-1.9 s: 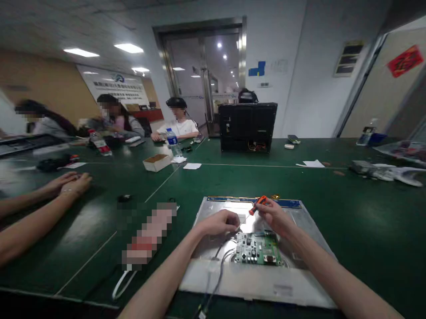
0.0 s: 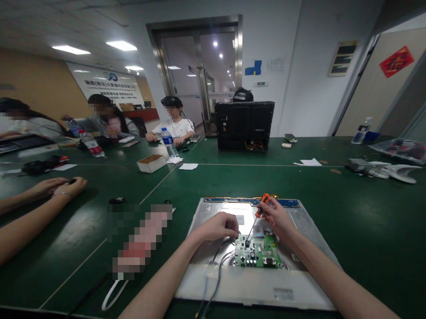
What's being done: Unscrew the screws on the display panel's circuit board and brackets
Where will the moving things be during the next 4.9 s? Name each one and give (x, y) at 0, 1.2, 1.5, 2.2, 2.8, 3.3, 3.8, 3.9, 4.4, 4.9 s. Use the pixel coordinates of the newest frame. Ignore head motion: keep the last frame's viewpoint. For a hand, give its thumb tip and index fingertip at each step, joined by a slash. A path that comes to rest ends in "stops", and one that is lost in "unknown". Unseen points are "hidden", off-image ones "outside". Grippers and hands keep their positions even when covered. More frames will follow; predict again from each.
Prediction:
orange and black screwdriver: (258, 214) (254, 207) (249, 206) (251, 209) (248, 212) stops
right hand: (260, 202)/(263, 202) (256, 197)/(259, 196) (252, 193)/(255, 191) (253, 201)/(256, 191) (248, 206)/(251, 194) (245, 212)/(247, 192) (244, 213)/(251, 191) (244, 214)/(250, 191) stops

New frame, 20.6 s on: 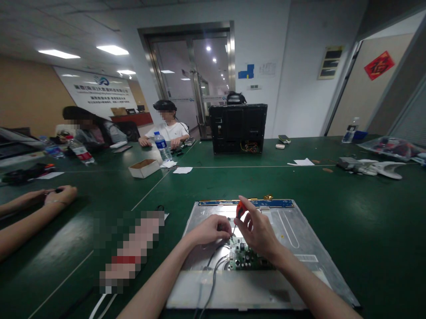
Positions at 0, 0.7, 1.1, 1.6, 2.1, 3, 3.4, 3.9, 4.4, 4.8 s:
left hand: (229, 238)/(229, 238) (230, 230)/(231, 237) (231, 227)/(232, 235) (231, 237)/(232, 237) (230, 239)/(230, 238) stops

